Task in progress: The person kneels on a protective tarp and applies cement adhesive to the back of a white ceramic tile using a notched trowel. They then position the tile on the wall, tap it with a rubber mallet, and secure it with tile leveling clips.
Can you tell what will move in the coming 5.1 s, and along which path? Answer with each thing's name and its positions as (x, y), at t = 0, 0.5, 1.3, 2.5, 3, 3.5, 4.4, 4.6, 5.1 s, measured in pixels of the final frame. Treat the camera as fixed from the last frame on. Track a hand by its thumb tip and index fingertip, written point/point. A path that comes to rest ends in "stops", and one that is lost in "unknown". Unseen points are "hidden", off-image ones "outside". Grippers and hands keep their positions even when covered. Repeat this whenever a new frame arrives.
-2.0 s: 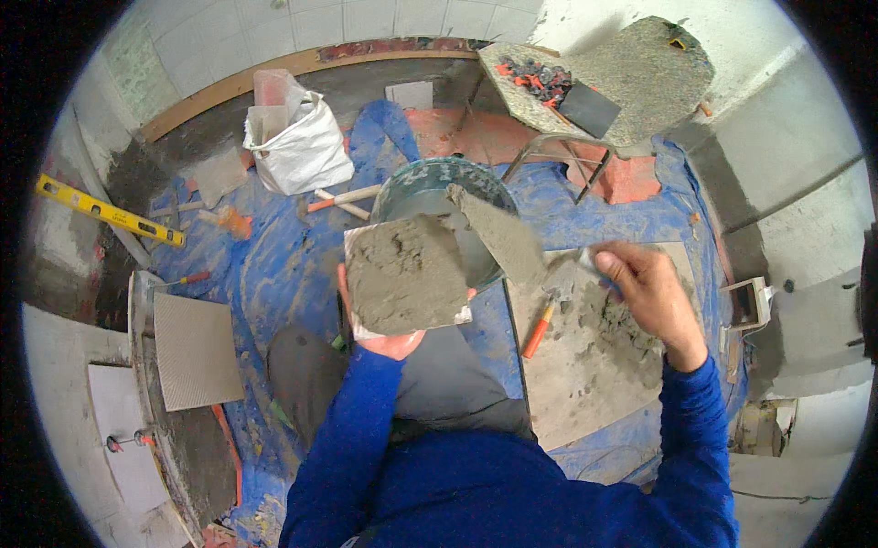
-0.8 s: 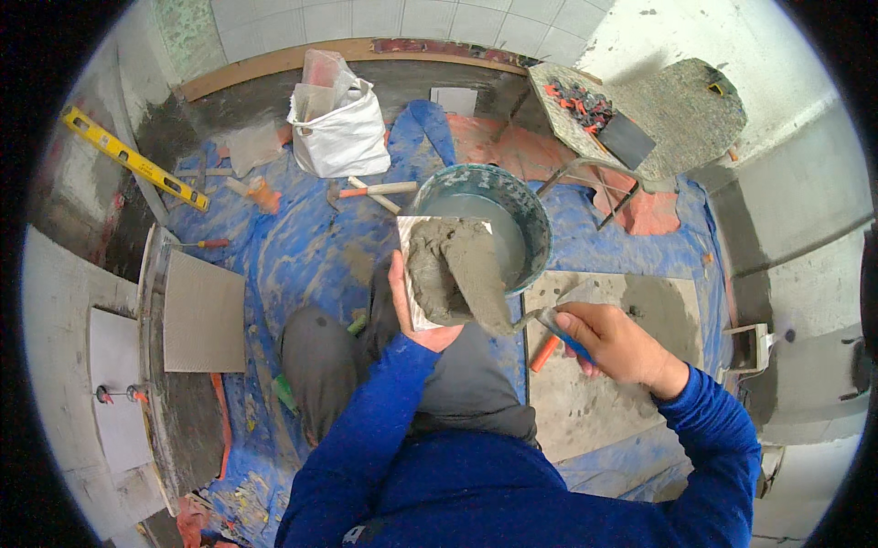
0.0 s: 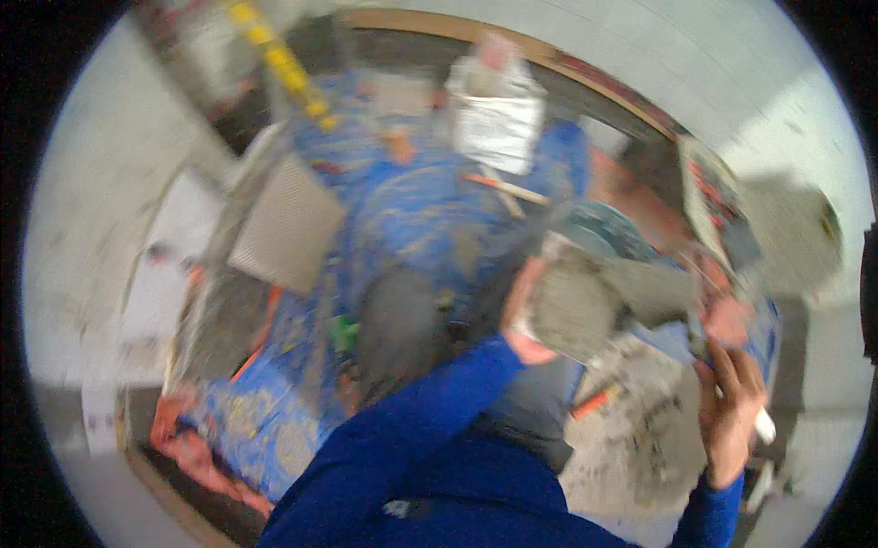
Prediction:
white square ceramic tile: (572, 299) (574, 307) (570, 300) (563, 298) (554, 297) (261, 273) (77, 266) (75, 247) (91, 248)
large trowel with blue and white handle: (672, 297) (649, 322) (655, 324) (663, 354) (608, 449) hidden hidden hidden hidden
left hand: (536, 261)/(589, 263) (538, 259)/(589, 263) (531, 256)/(583, 259) (519, 256)/(574, 258) (499, 250)/(570, 250) (199, 326)/(232, 217) (74, 320)/(48, 333) (60, 323)/(42, 324) (76, 313)/(55, 317)
right hand: (701, 371)/(712, 345) (672, 365)/(684, 347) (677, 374)/(690, 352) (708, 393)/(694, 399) (590, 471)/(596, 466) (630, 273)/(637, 256) (144, 220)/(147, 207) (134, 202)/(140, 188) (145, 210)/(150, 198)

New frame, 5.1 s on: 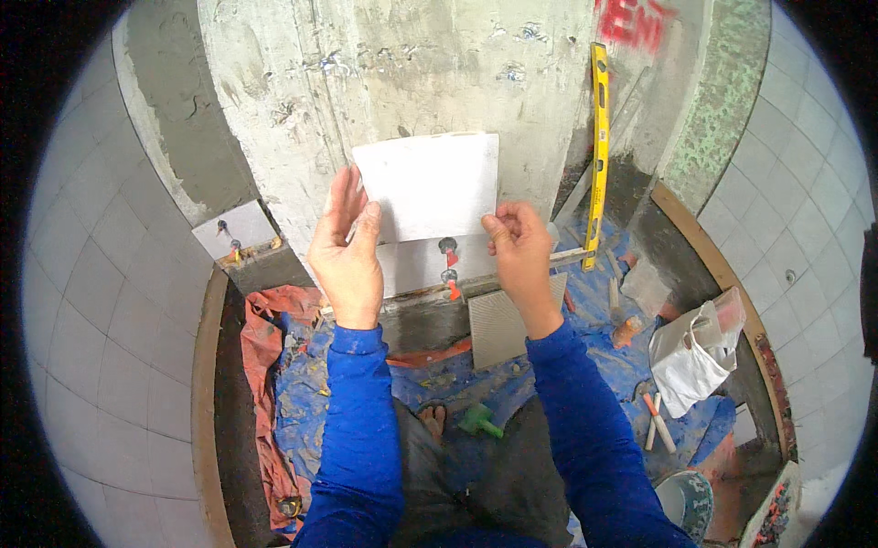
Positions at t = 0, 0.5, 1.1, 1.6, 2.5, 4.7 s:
white square ceramic tile: (428, 186) (439, 171) (426, 193) (489, 238) (424, 242) (405, 201)
left hand: (373, 208)/(341, 173) (369, 220)/(352, 208) (391, 251)/(384, 245) (447, 282)/(444, 276) (335, 245)/(316, 207) (350, 195)/(336, 179)
right hand: (486, 220)/(495, 216) (496, 140)/(509, 133) (460, 141)/(470, 128) (514, 186)/(523, 173) (474, 272)/(486, 267) (446, 222)/(457, 221)

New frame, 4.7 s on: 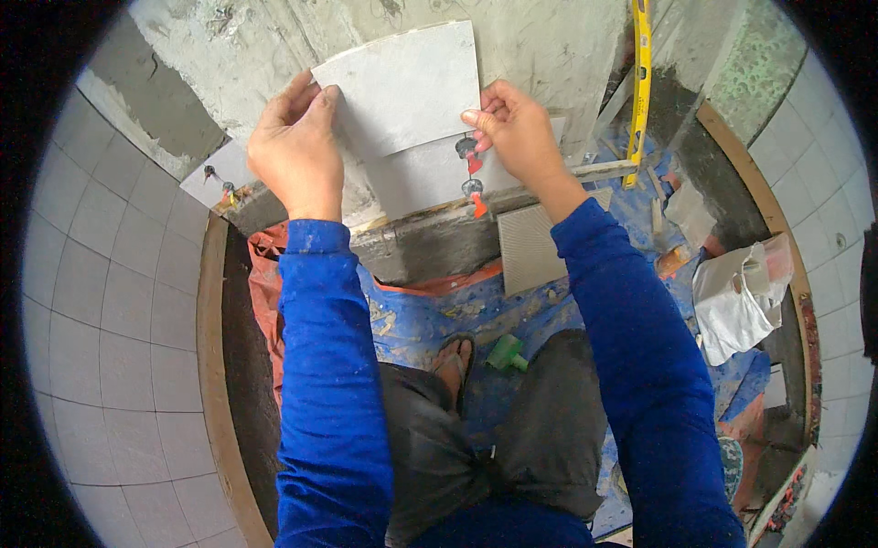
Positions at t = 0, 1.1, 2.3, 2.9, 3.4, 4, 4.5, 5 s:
white square ceramic tile: (405, 90) (418, 77) (387, 51) (287, 63) (373, 43) (399, 54) (419, 67) (420, 66)
left hand: (327, 92)/(309, 78) (322, 47)/(317, 32) (443, 52)/(356, 101) (414, 49)/(276, 116) (395, 91)/(426, 102) (330, 76)/(305, 88) (353, 71)/(327, 77) (349, 74)/(330, 77)
right hand: (463, 114)/(478, 113) (463, 125)/(473, 123) outside (227, 15)/outside outside (487, 75)/(499, 75) (484, 105)/(501, 110) (486, 104)/(502, 109)

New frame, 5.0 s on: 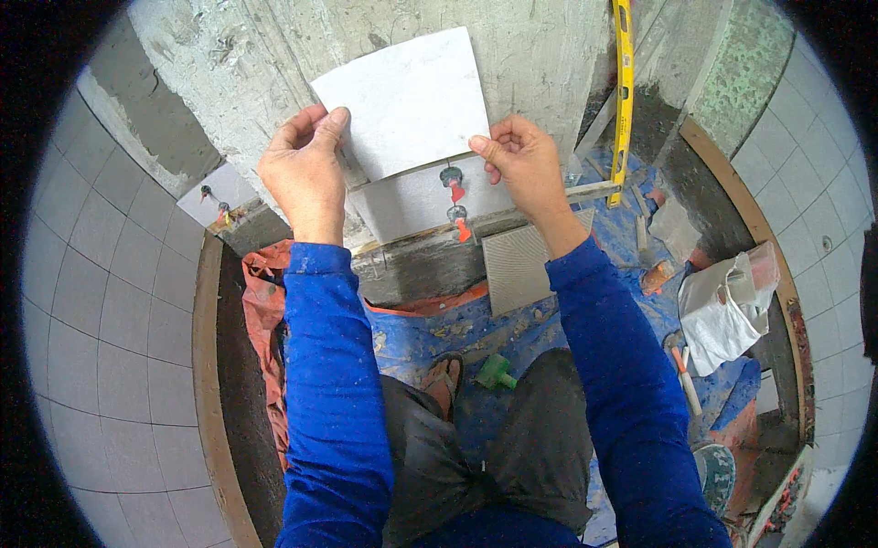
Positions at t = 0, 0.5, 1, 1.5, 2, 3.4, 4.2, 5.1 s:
white square ceramic tile: (407, 103) (404, 118) (388, 125) (391, 131) stops
left hand: (341, 111)/(323, 112) (343, 130)/(328, 127) (327, 143)/(313, 138) (334, 145)/(313, 154) (342, 152)/(324, 154) (346, 149)/(324, 149) (344, 145)/(319, 152) (357, 167)/(327, 178)
right hand: (469, 139)/(485, 143) (461, 153)/(475, 155) (442, 153)/(461, 156) (442, 156)/(461, 155) (406, 158)/(457, 145) (402, 123)/(464, 102) (392, 123)/(444, 100) (416, 144)/(453, 123)

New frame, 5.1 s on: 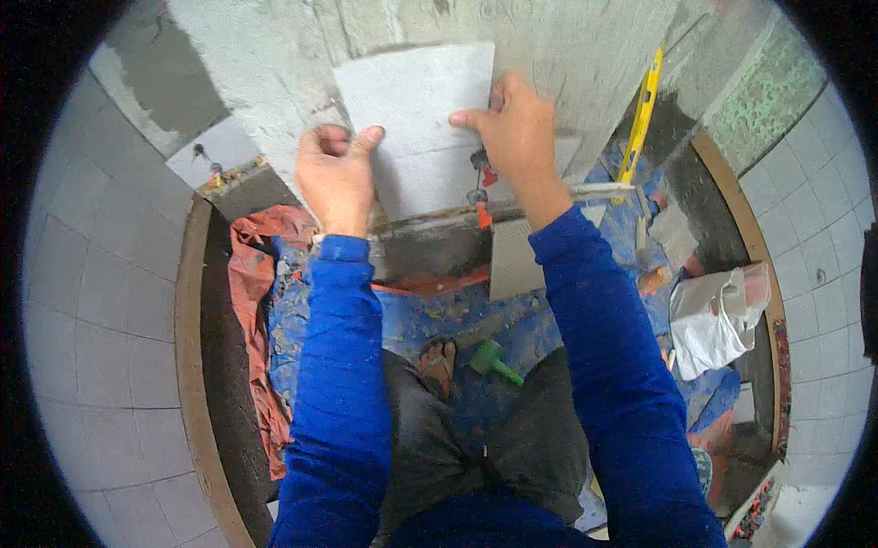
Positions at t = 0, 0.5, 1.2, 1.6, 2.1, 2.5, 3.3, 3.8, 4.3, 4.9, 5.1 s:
green rubber mallet: (497, 364) (497, 364) (497, 364) (497, 364) (497, 364) (499, 366) (519, 182) (457, 138) (463, 120) (467, 123) (499, 122)
left hand: (379, 131)/(342, 139) (380, 110)/(228, 129) (255, 154)/(225, 162) (255, 157)/(262, 168) (308, 138)/(299, 146) (351, 131)/(331, 133) (416, 117)/(417, 143) (425, 132)/(414, 138) (428, 134)/(417, 140) (403, 130)/(407, 148) (392, 153)/(410, 177)
right hand: (449, 113)/(492, 98) (425, 103)/(471, 91) (518, 197)/(530, 197) (512, 345)/(520, 351) (495, 352)/(506, 341) (494, 370)/(506, 358) (529, 226)/(536, 183) (470, 176)/(473, 129) (473, 166)/(481, 122) (484, 160)/(491, 132) (503, 157)/(511, 131)

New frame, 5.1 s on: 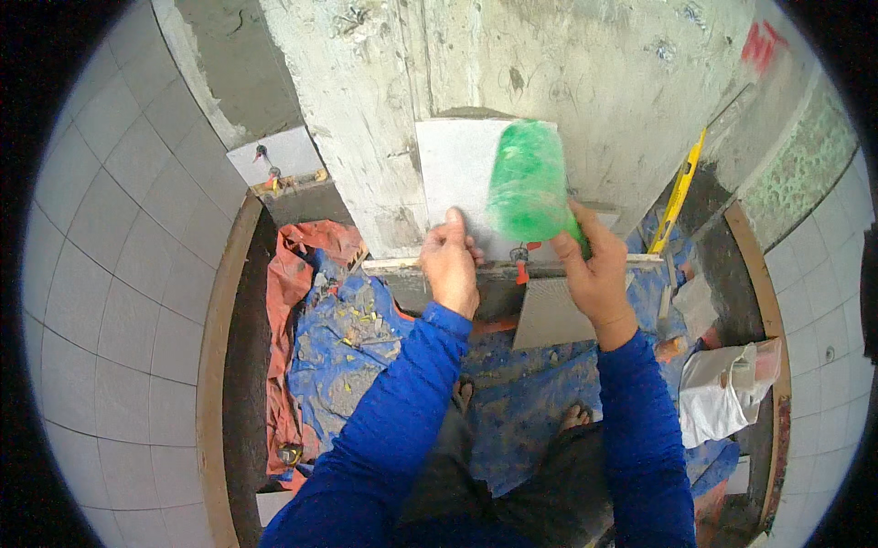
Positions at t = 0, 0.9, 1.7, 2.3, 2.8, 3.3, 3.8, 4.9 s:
green rubber mallet: (551, 208) (537, 204) (525, 203) (567, 299) (547, 252) (534, 283) (516, 399) (583, 277)
left hand: (450, 207)/(461, 231) (445, 199)/(461, 226) (459, 192)/(447, 200) (447, 201)/(417, 216) (444, 200)/(411, 214) (391, 199)/(389, 206) (438, 212)/(421, 211) (419, 202)/(406, 203)
right hand: (549, 234)/(559, 208) (532, 235)/(546, 206) (527, 227)/(546, 198) (557, 315)/(563, 303) (534, 269)/(550, 244) (537, 304)/(550, 284) (525, 409)/(534, 401) (575, 284)/(561, 289)

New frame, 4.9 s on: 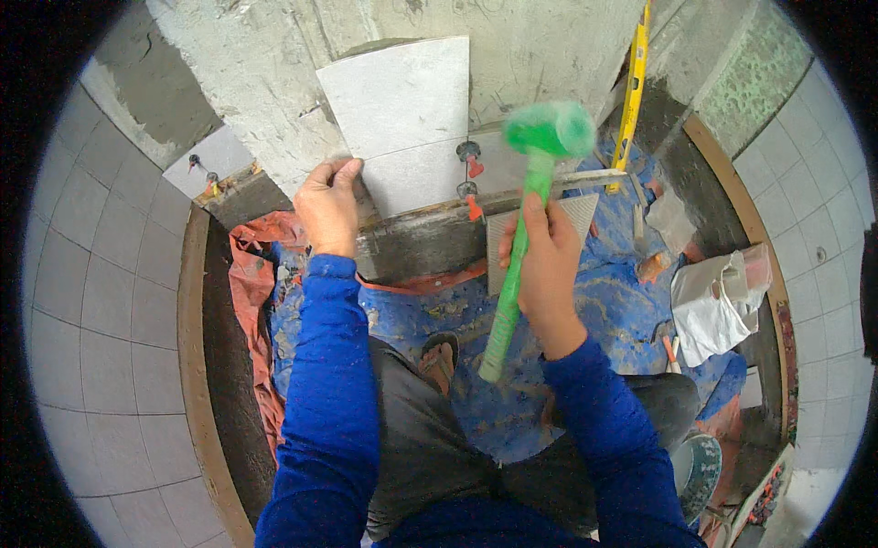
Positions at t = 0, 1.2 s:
green rubber mallet: (535, 192) (535, 352)
left hand: (348, 160)/(337, 165) (353, 352)/(366, 353)
right hand: (530, 203)/(517, 213) (586, 282)/(590, 271)

